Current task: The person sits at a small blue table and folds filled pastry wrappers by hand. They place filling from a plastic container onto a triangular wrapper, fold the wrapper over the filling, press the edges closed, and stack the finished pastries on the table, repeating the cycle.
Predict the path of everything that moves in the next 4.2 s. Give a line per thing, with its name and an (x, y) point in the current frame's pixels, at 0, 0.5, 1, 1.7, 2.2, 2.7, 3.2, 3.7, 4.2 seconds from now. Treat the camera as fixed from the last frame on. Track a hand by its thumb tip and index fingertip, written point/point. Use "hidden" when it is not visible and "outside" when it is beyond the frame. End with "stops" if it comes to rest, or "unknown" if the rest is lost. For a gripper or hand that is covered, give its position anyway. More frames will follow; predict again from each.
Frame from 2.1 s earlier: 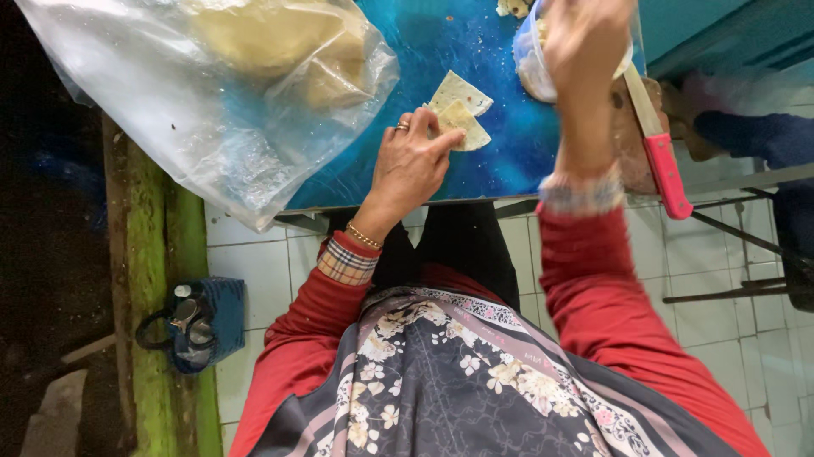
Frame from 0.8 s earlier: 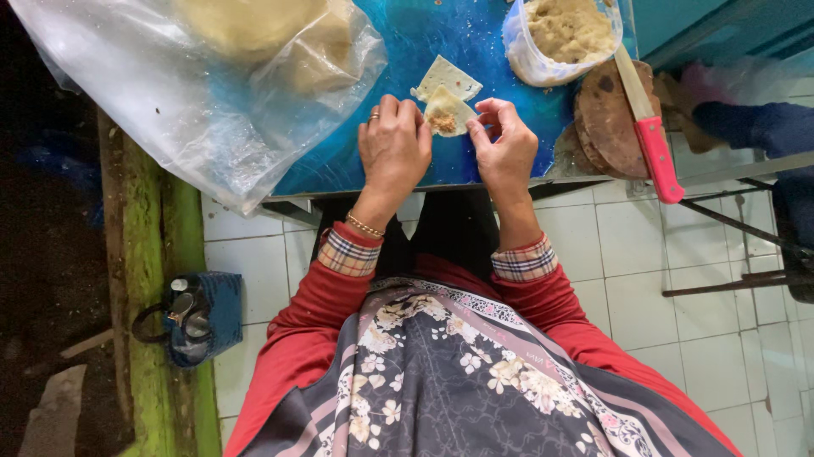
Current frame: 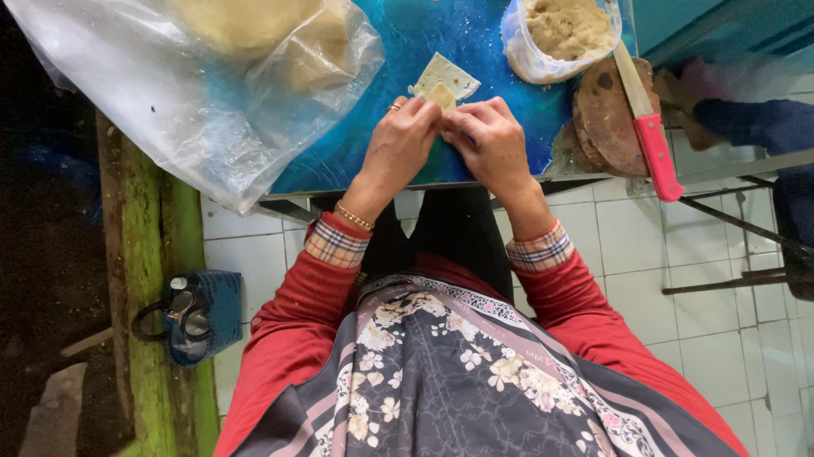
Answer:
triangular pastry wrapper: (441, 102) (441, 114) (445, 112) (447, 117) stops
right hand: (446, 132)/(447, 114) (446, 131)/(449, 123) (445, 136)/(445, 128) (449, 136)/(453, 129) (448, 131)/(452, 126) (451, 140)/(455, 132) (450, 133)/(455, 127) (455, 130)/(457, 121) (450, 133)/(451, 121)

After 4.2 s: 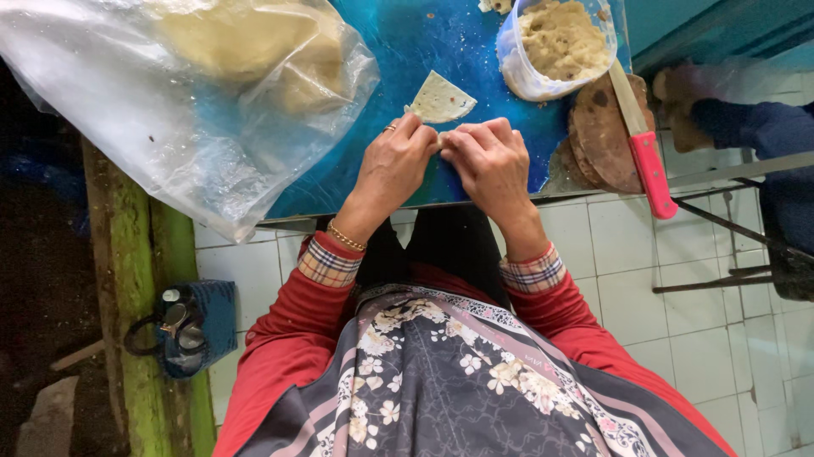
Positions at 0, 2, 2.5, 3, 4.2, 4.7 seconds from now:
small spoon: hidden hidden hidden outside (474, 76) hidden
left hand: (435, 144)/(428, 143) (429, 143)/(426, 120) (427, 140)/(423, 121) (425, 135)/(423, 113) (428, 118)/(430, 93) (421, 133)/(423, 98)

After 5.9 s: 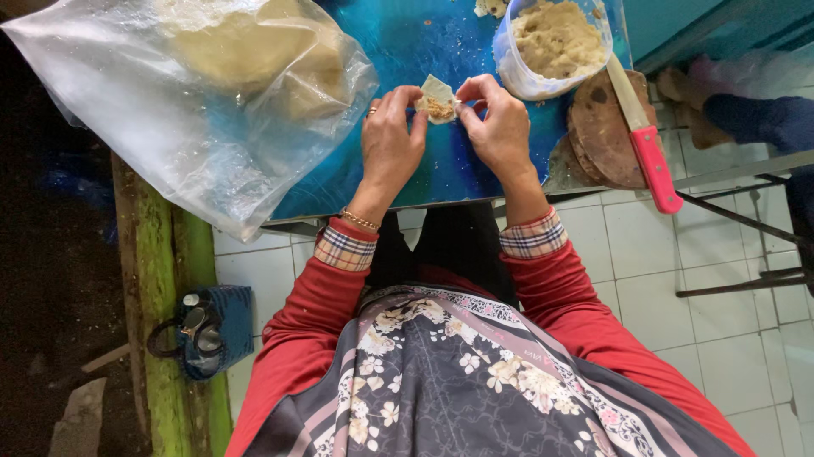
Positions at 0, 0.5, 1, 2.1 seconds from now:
triangular pastry wrapper: (439, 102) (435, 96) (435, 121) (435, 133)
left hand: (424, 113)/(418, 95) (425, 115)/(429, 113) (427, 134)/(427, 133) (427, 135)/(421, 131)
right hand: (458, 105)/(463, 93) (442, 122)/(441, 104) (441, 138)/(445, 131) (437, 146)/(442, 141)

